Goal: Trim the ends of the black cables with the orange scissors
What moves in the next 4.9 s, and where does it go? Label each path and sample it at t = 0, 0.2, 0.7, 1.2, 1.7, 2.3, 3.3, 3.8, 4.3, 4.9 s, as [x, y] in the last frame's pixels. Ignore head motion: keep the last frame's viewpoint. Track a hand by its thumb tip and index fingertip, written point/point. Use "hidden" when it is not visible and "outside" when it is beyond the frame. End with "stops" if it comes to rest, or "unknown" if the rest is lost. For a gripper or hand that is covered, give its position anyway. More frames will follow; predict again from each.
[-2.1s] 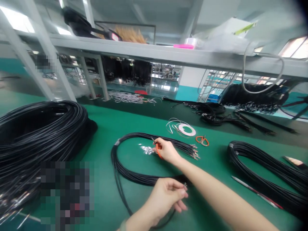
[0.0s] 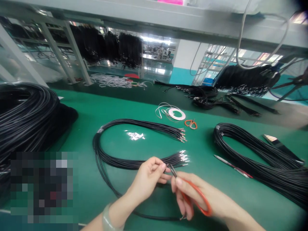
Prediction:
orange-handled scissors: [189, 191] [185, 193] [183, 193] [183, 192] [182, 193] [182, 191] [195, 162] [200, 157] [185, 177] [182, 179]
black cable: [143, 183] [143, 184] [143, 185] [144, 185] [144, 185] [141, 191] [150, 198] stops
black cable: hidden hidden hidden hidden hidden hidden [156, 167] [154, 166] [150, 167] [150, 169]
left hand: [167, 164]/[165, 168] [167, 164]/[165, 168] [167, 166]/[165, 170] [166, 165]/[166, 169] [167, 166]/[166, 172] [168, 170]/[169, 171] [138, 141]/[140, 141] [175, 158]/[180, 160] [175, 161]/[173, 161] [175, 165]/[174, 164]
right hand: [176, 178]/[174, 191] [171, 183]/[172, 198] [168, 179]/[167, 193] [169, 179]/[167, 193] [168, 178]/[166, 191] [169, 175]/[168, 191] [187, 160]/[188, 157] [186, 157]/[191, 149] [174, 174]/[176, 171] [172, 174]/[176, 174]

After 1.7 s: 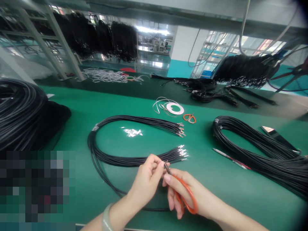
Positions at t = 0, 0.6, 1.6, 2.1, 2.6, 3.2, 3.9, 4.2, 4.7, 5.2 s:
orange-handled scissors: [180, 189] [180, 188] [193, 157] [198, 153] [183, 173] [180, 175] [184, 178] [187, 181] [193, 165] [191, 162]
black cable: [142, 183] [139, 189] [148, 194] stops
black cable: hidden hidden [154, 163] [151, 163] [147, 165] [147, 166] [146, 169] [147, 172] [148, 166] [148, 168]
left hand: [164, 163]/[163, 168] [165, 167]/[167, 167] [134, 138]/[137, 138] [172, 155]/[177, 156] [173, 157]/[171, 157] [173, 162]/[172, 161] [173, 164]/[171, 166] [174, 170]/[173, 174] [176, 164]/[171, 166] [177, 168]/[177, 176]
right hand: [165, 176]/[164, 187] [166, 172]/[166, 188] [185, 155]/[186, 152] [184, 153]/[189, 145] [172, 170]/[174, 167] [170, 170]/[174, 170] [172, 177]/[172, 174] [174, 183]/[174, 184] [175, 159]/[182, 154] [176, 163]/[179, 155]

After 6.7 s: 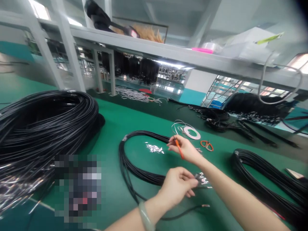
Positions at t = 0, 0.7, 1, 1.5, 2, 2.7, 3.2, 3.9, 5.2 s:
orange-handled scissors: [179, 148] [214, 182] [217, 183] [215, 183] [212, 193] [225, 188] [224, 195] [208, 194] [218, 215]
black cable: [168, 184] [171, 181] [172, 182] [170, 182] [172, 183] [176, 200] [181, 213] [171, 216] [166, 215]
left hand: [202, 182]/[194, 181] [200, 176]/[192, 176] [203, 178]/[193, 178] [197, 176]/[195, 177] [195, 179]/[201, 180] [207, 192]/[214, 197] [200, 202]/[205, 205] [198, 202]/[192, 199] [196, 204]/[195, 198]
right hand: [170, 149]/[171, 144] [199, 174]/[203, 168] [202, 174]/[205, 168] [201, 175]/[204, 169] [199, 180]/[204, 174] [206, 187]/[207, 177] [203, 196]/[203, 183] [196, 192]/[194, 184] [204, 215]/[212, 208]

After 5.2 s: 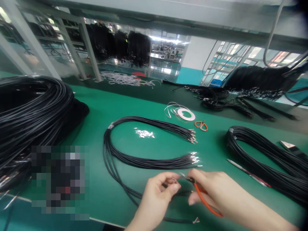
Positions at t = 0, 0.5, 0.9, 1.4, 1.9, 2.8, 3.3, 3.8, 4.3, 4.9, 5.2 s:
orange-handled scissors: [201, 194] [213, 207] [212, 202] [219, 200] [201, 195] [201, 200] [194, 191] [199, 189] [193, 183] [190, 179] [189, 177]
black cable: [149, 198] [153, 201] [156, 203] [154, 201] [153, 202] [158, 208] [160, 201] [157, 196] [159, 192] [158, 195] [159, 196]
left hand: [179, 185]/[180, 179] [184, 189]/[182, 183] [184, 193]/[185, 194] [183, 188]/[186, 184] [178, 177]/[181, 181] [182, 186]/[181, 188] [174, 185]/[180, 177] [184, 186]/[181, 180] [173, 166]/[177, 169] [174, 162]/[176, 169] [174, 162]/[176, 169]
right hand: [187, 195]/[196, 188] [205, 191]/[200, 216] [204, 186]/[201, 212] [211, 203]/[204, 207] [193, 210]/[198, 195] [195, 202]/[197, 197] [186, 195]/[191, 191] [190, 207]/[191, 185] [184, 190]/[190, 179] [181, 178]/[189, 176] [180, 180]/[186, 175]

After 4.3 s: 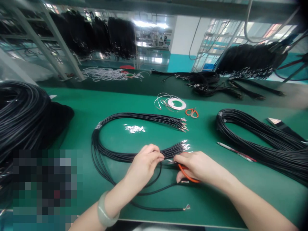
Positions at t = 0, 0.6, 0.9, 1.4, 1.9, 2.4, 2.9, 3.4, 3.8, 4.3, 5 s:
orange-handled scissors: [183, 170] [180, 167] [179, 166] [178, 166] [182, 159] [185, 160] [198, 168] [202, 174] [192, 173] [192, 187] [186, 180]
black cable: [151, 184] [150, 187] [151, 188] [151, 187] [155, 201] [155, 201] [152, 206] [152, 204] [153, 203] [146, 201] [148, 202]
left hand: [161, 158]/[166, 160] [162, 155]/[165, 160] [163, 154]/[165, 160] [163, 154]/[166, 159] [137, 131]/[138, 133] [131, 128]/[132, 128] [179, 206]/[184, 210] [178, 191]/[178, 190] [178, 190]/[180, 188] [170, 183]/[171, 173] [171, 183]/[171, 172]
right hand: [174, 178]/[180, 167] [172, 168]/[179, 165] [171, 169]/[177, 164] [171, 170]/[177, 165] [172, 161]/[175, 156] [174, 157]/[175, 153] [184, 173]/[182, 164] [185, 187]/[185, 168] [177, 181]/[175, 167] [177, 196]/[181, 182] [176, 187]/[181, 178]

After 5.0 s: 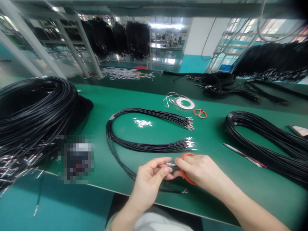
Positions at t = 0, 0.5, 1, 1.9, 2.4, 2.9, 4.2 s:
orange-handled scissors: [184, 169] [187, 168] [192, 165] [209, 148] [205, 154] [202, 159] [199, 160]
black cable: [148, 182] [148, 182] [158, 183] [163, 183] stops
black cable: hidden hidden hidden [159, 147] [154, 150] [156, 150] [153, 151]
left hand: [170, 167]/[171, 160] [170, 169]/[171, 161] [182, 172]/[176, 159] [182, 160]/[185, 143] [187, 145]/[189, 145] [188, 144]/[190, 143] [191, 147]/[189, 152]
right hand: [174, 172]/[180, 168] [175, 172]/[181, 168] [178, 168]/[183, 164] [191, 147]/[195, 144] [193, 145]/[191, 145] [190, 153]/[192, 152] [185, 158]/[187, 156]

